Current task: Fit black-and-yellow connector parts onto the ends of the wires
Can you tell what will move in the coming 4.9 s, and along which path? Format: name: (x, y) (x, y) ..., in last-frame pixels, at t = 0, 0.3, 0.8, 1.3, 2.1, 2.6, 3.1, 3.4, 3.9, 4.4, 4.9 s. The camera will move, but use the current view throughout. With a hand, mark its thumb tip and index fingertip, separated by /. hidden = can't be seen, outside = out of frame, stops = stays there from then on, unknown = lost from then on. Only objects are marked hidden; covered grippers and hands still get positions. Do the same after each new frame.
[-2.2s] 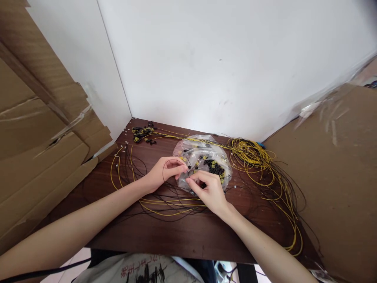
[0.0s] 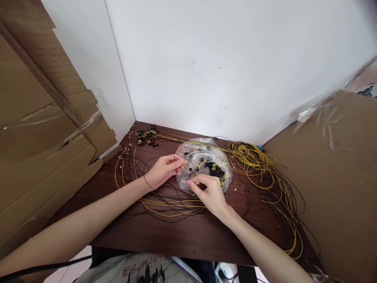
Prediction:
thin black wire: (146, 182) (142, 186) (142, 185) (143, 182) (145, 183) (143, 182) (139, 183) (133, 190) (125, 207) stops
left hand: (187, 163)/(184, 166) (192, 177)/(189, 177) (190, 170)/(189, 172) (182, 158)/(182, 160) (189, 169)/(189, 170) (182, 157)/(183, 160) (180, 155)/(181, 155) (179, 153)/(182, 155) (190, 177)/(197, 174) (187, 171)/(193, 170) (187, 171)/(192, 172)
right hand: (189, 181)/(189, 188) (189, 182)/(187, 187) (189, 182)/(188, 188) (189, 182)/(189, 189) (188, 183)/(189, 189) (189, 183)/(189, 189) (189, 182)/(188, 188) (190, 183)/(188, 189) (194, 178)/(191, 181) (201, 171)/(198, 169) (207, 175)/(204, 175)

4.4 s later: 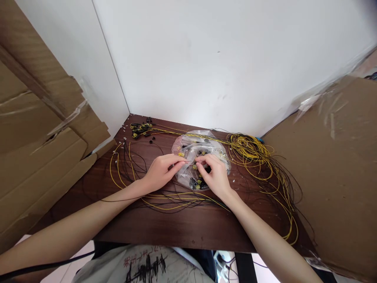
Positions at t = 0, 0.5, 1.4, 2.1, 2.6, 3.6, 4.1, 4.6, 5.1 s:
thin black wire: (120, 200) (119, 200) (118, 201) (118, 202) (118, 206) stops
small black connector part: hidden hidden hidden (196, 163) (192, 165) stops
right hand: (199, 164)/(195, 162) (204, 167)/(201, 168) (204, 178)/(200, 178) (199, 163)/(195, 161) (196, 165)/(195, 161) stops

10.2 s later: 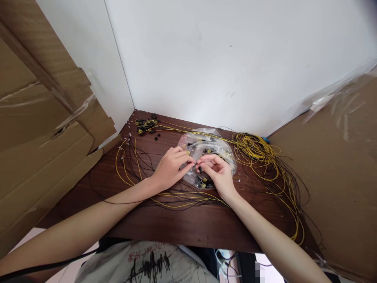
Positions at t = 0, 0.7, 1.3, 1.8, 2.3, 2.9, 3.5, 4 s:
right hand: (201, 164)/(202, 161) (197, 169)/(197, 164) (196, 172)/(193, 167) (199, 165)/(198, 163) (202, 163)/(202, 161) (199, 166)/(198, 165) stops

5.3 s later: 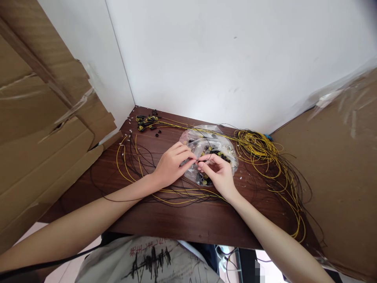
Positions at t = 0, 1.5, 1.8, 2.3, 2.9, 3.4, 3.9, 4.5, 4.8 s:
thin black wire: (121, 200) (112, 196) (115, 197) (114, 197) (112, 198) (114, 197) (116, 197) stops
small black connector part: (198, 162) (191, 144) (192, 147) (192, 147) (189, 148) (193, 147) (190, 149) stops
left hand: (195, 160)/(197, 161) (183, 147)/(185, 149) (182, 148)/(184, 150) (182, 148)/(184, 150) (184, 150)/(185, 153) (183, 148)/(184, 150) (185, 151)/(186, 153) stops
right hand: (199, 163)/(199, 161) (193, 141)/(194, 140) (193, 145)/(196, 143) (192, 147)/(194, 146) (190, 150)/(191, 147) (196, 146)/(195, 145) stops

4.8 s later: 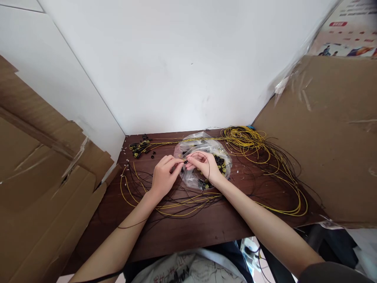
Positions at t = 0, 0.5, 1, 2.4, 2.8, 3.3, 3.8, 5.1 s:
thin black wire: (132, 226) (133, 224) (134, 224) (137, 220) (137, 220) (138, 219) (140, 216) (143, 212)
right hand: (188, 158)/(188, 158) (189, 155)/(190, 156) (187, 159)/(188, 160) (185, 166)/(186, 160) (185, 166)/(185, 161) (185, 165)/(186, 161) (187, 162)/(187, 160) (187, 163)/(187, 160)

